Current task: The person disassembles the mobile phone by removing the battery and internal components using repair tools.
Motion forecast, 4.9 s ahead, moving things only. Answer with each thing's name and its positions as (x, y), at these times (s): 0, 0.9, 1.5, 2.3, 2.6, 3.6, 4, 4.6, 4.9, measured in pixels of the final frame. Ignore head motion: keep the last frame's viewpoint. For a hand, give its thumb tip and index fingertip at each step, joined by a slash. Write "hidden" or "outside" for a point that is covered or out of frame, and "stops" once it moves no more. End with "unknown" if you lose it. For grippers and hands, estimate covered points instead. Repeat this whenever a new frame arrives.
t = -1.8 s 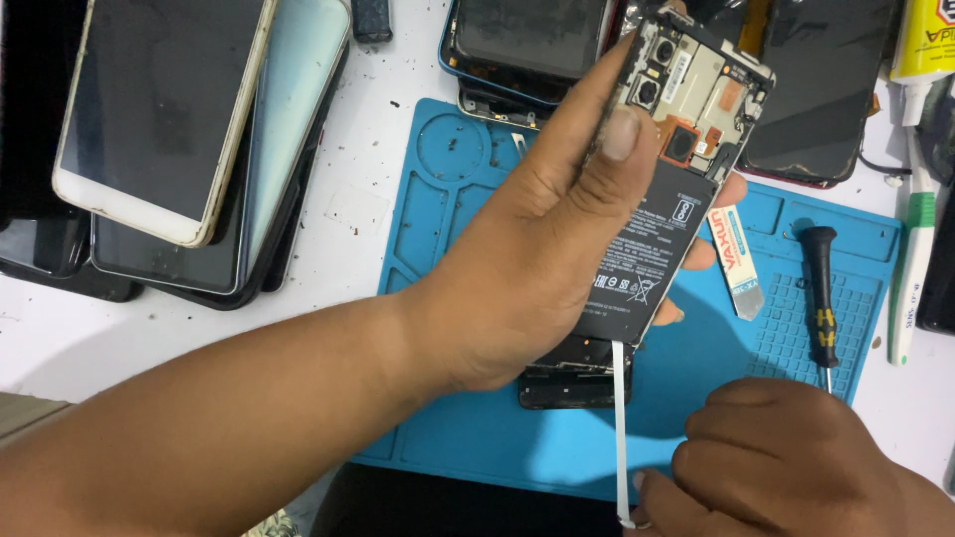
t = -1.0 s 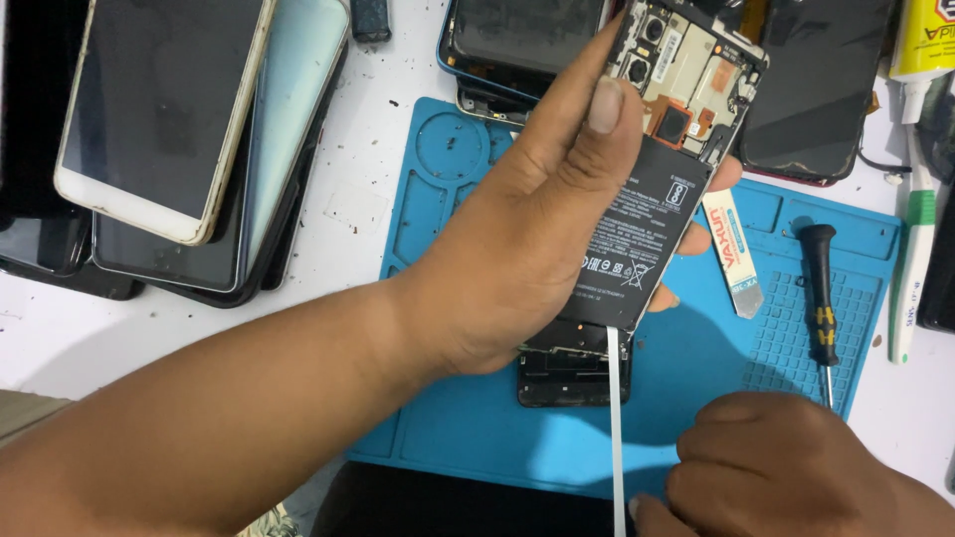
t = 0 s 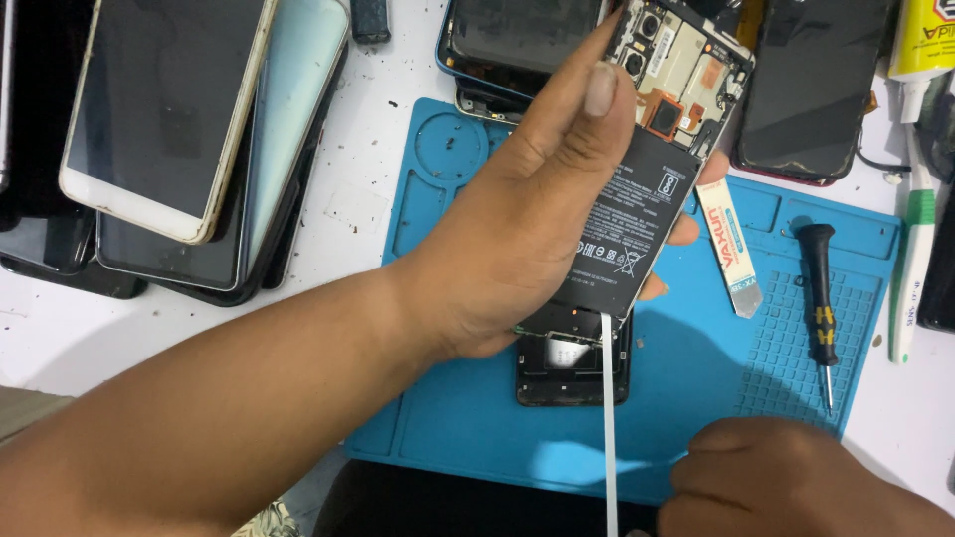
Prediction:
opened phone chassis: (634, 169) (628, 158) (624, 152) (643, 151) (635, 155) (633, 165) (616, 159) (647, 196) (660, 203)
black Mi battery: (627, 222) (619, 212) (614, 207) (625, 210) (620, 213) (619, 220) (609, 209) (641, 242) (649, 253)
white adhesive pull strip: (609, 427) (598, 422) (592, 416) (617, 411) (642, 407) (769, 387) hidden hidden hidden
metal tweezers: hidden hidden hidden hidden (697, 438) (797, 351) (831, 320) (790, 427) (720, 410)
fingerprint sensor with orange flex cable: (664, 116) (656, 107) (651, 100) (667, 91) (664, 91) (655, 96) (638, 84) (666, 119) (681, 138)
left hand: (613, 100)/(652, 13) (608, 91)/(631, 5) (603, 81)/outside (593, 99)/outside (556, 81)/outside (548, 81)/outside (543, 63)/(655, 49) (600, 122)/(676, 59) (611, 149)/(644, 43)
right hand: outside outside (824, 523)/(860, 524) outside (653, 434)/(637, 402) (757, 378)/(718, 356) (764, 302)/(753, 270) (916, 467)/(899, 449) (800, 471)/(737, 398)

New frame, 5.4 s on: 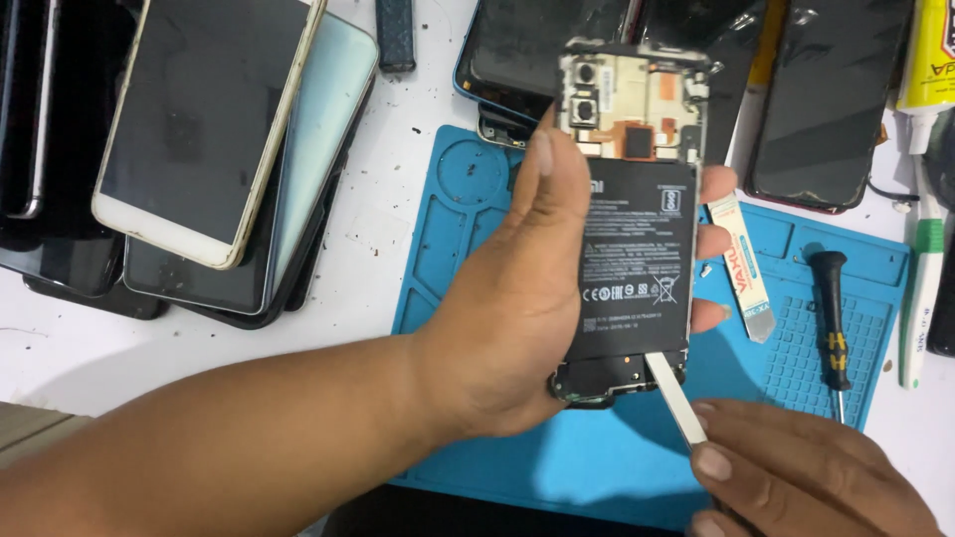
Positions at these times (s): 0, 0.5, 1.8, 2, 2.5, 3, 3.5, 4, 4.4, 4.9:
opened phone chassis: (630, 221) (620, 249) (611, 259) (620, 257) (651, 294) (656, 295) (634, 289) (620, 280) stops
black Mi battery: (631, 260) (636, 270) (634, 273) (637, 270) (667, 317) (690, 304) (677, 293) (671, 281) (676, 296) (693, 304)
metal tweezers: (686, 418) (715, 423) (756, 411) (768, 415) (782, 464) (791, 484) (800, 432) (808, 425) (805, 447) (800, 484)
fingerprint sensor with orange flex cable: (637, 142) (600, 154) (572, 160) (591, 159) (641, 192) (623, 199) (592, 197) (569, 196) (588, 211) (604, 235)
left hand: (560, 144)/(650, 140) (538, 157)/(701, 206) (623, 211)/(676, 214) (634, 337)/(698, 216) (663, 407)/(731, 265) (726, 399)/(703, 259) (692, 344)/(700, 252) (673, 324)/(673, 243) (665, 326)/(659, 230) (699, 332)/(681, 243)
right hand: (695, 526)/(694, 438) (736, 488)/(727, 411) (798, 475)/(746, 376) (813, 462)/(737, 385) (899, 492)/(810, 440) (766, 516)/(792, 435) (841, 465)/(810, 398) (857, 454)/(797, 380) (794, 434)/(788, 316) (740, 385)/(742, 329)

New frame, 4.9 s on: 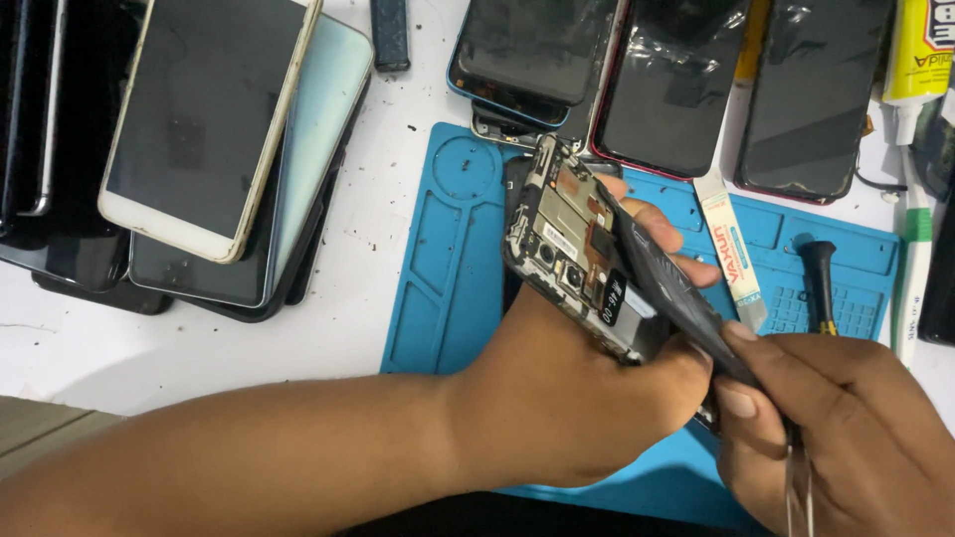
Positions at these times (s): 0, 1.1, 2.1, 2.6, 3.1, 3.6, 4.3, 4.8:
opened phone chassis: (612, 286) (631, 287) (641, 301) (647, 308) (594, 287) (611, 307) (642, 336) (649, 301)
black Mi battery: (689, 306) (716, 295) (737, 306) (751, 305) (783, 259) (753, 274) (752, 280) (791, 277)
metal tweezers: (798, 485) (857, 482) (902, 507) (937, 494) (887, 389) (848, 309) (844, 312) (875, 326)
fingerprint sensor with orange flex cable: (600, 239) (611, 233) (624, 251) (632, 254) (588, 232) (609, 250) (645, 279) (658, 246)
left hand: (694, 334)/(676, 245) (723, 328)/(684, 246) (729, 353)/(717, 328) (726, 367)/(735, 290) (669, 355)/(642, 197) (686, 361)/(670, 309) (665, 397)/(650, 375) (667, 354)/(708, 280)
right hand: (738, 387)/(739, 330) (783, 373)/(781, 319) (804, 381)/(788, 344) (852, 374)/(796, 371) (876, 301)/(874, 367) (720, 322)/(797, 277) (713, 289)/(763, 319) (765, 285)/(780, 289)

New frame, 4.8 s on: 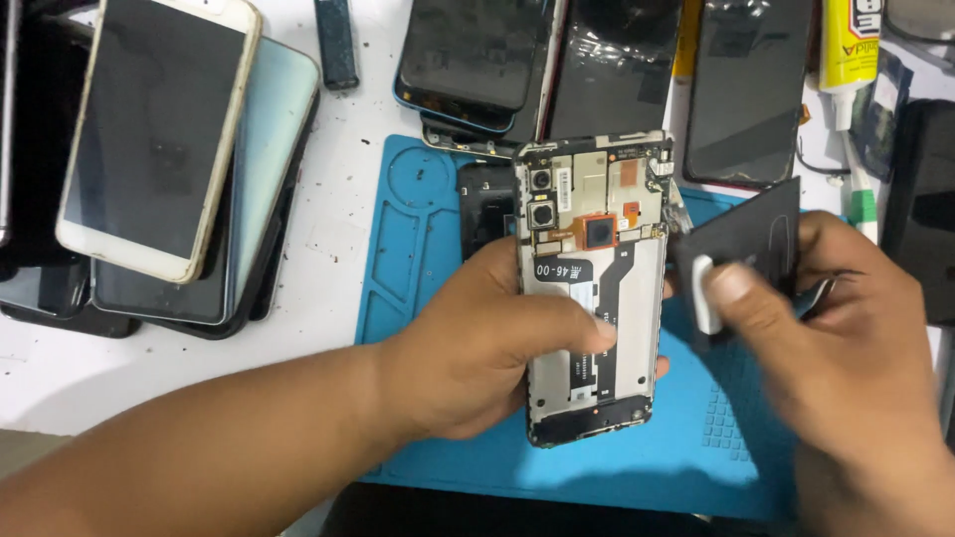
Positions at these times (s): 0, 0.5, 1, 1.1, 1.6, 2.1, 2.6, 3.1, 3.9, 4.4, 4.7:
opened phone chassis: (594, 286) (537, 259) (537, 295) (566, 304) (575, 318) (575, 338) (573, 345) (580, 326) (594, 285) (565, 272) (433, 158)
black Mi battery: (739, 257) (701, 262) (738, 271) (709, 281) (662, 339) (644, 351) (642, 360) (675, 287) (683, 290) (750, 248) (570, 313)
metal tweezers: (818, 298) (792, 356) (767, 412) (730, 427) (834, 334) (815, 332) (809, 325) (780, 309) (759, 319) (869, 280) (672, 325)
fingerprint sensor with orange flex cable: (598, 233) (541, 193) hidden hidden hidden hidden hidden hidden hidden hidden hidden
left hand: (607, 335)/(651, 263) (567, 223)/(610, 190) (553, 233)/(636, 226) (648, 332)/(673, 301) (623, 321)/(582, 360) (625, 304)/(615, 333) (641, 318)/(636, 345) (641, 331)/(584, 354) (634, 333)/(558, 361) (599, 256)/(611, 254) (379, 57)/(447, 51)
right hand: (714, 266)/(730, 269) (719, 287)/(716, 266) (761, 347)/(733, 320) (720, 357)/(728, 317) (711, 314)/(679, 293) (708, 329)/(688, 324) (708, 324)/(691, 330) (701, 337)/(673, 300) (684, 326)/(679, 385) (770, 287)/(790, 283) (614, 348)/(592, 301)

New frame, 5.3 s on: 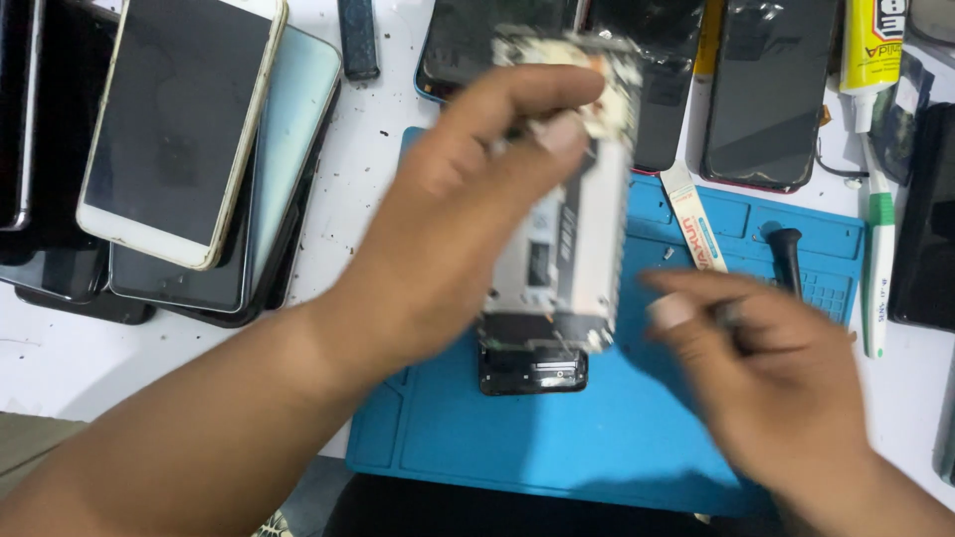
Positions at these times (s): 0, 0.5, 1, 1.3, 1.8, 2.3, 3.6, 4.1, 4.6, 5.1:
opened phone chassis: (564, 201) (671, 336) (647, 363) (658, 362) (656, 353) stops
black Mi battery: (566, 275) (536, 263) (536, 263) (580, 331) hidden hidden hidden hidden hidden hidden
metal tweezers: (728, 316) (788, 269) (765, 302) (768, 300) (760, 327) (727, 337) (794, 323) (664, 311) (651, 306) (711, 287)
fingerprint sensor with orange flex cable: hidden (686, 277) (650, 315) (658, 315) stops
black phone back cover: (533, 368) (533, 368) (533, 368) (556, 345) (550, 310) (527, 197) stops
left hand: (567, 147)/(597, 98) (684, 295)/(654, 151) (577, 299)/(599, 248) (569, 301)/(592, 247) (569, 314)/(557, 311) (586, 340)/(612, 280) (601, 371)/(630, 267) (602, 369)/(620, 263) (605, 373)/(624, 264) (612, 349)/(624, 290)
right hand: (667, 299)/(651, 288) (743, 273)/(740, 283) (703, 306)/(704, 285) (717, 309)/(717, 269) (706, 331)/(712, 269) (688, 364)/(693, 286) (763, 348)/(754, 242) (699, 362)/(679, 300) (712, 326)/(667, 289) (758, 298)/(727, 267)

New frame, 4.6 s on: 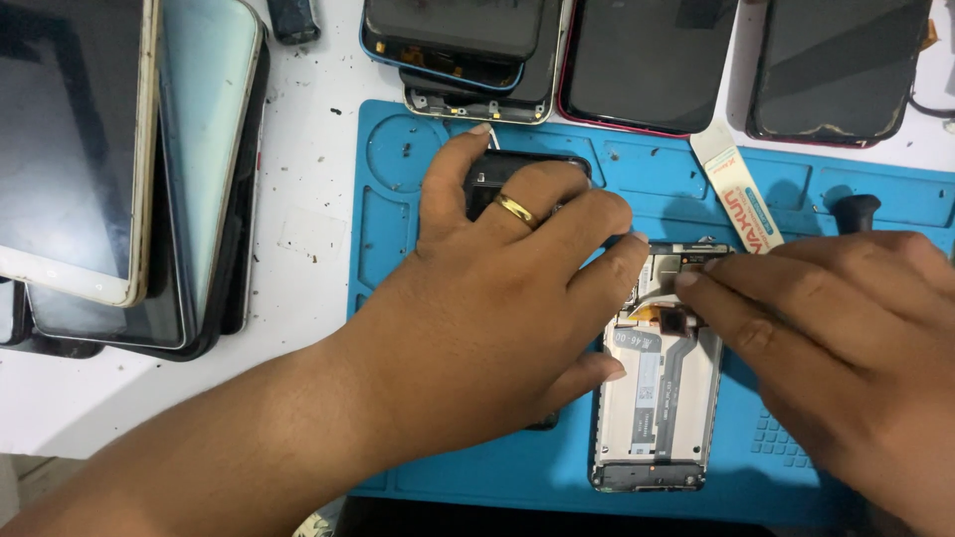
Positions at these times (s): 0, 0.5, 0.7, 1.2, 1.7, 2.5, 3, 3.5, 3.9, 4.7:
metal tweezers: (660, 300) (750, 275) (705, 333) (747, 435) outside outside (894, 317) (876, 378) stops
black and yellow screwdriver: (855, 215) (855, 215) (855, 215) (855, 215) (855, 215) (855, 215) (855, 215) (856, 243) outside outside
fingerprint sensor with orange flex cable: (670, 319) (670, 319) (670, 319) (687, 324) (615, 169) hidden hidden hidden hidden hidden
left hand: (606, 375)/(625, 253) (613, 350)/(623, 287) (616, 315)/(600, 307) (669, 341)/(657, 319) (549, 191)/(609, 179) (496, 209)/(539, 211) (499, 214)/(535, 214) (507, 198)/(539, 180) (611, 230)/(561, 237) (634, 321)/(614, 252)
right hand: (737, 321)/(681, 275) (798, 282)/(758, 244) (686, 364)/(687, 286) (700, 379)/(696, 326) (811, 284)/(847, 229) outside (796, 329)/(790, 187) (811, 260)/(848, 256) outside/(951, 293) (892, 273)/(842, 281)

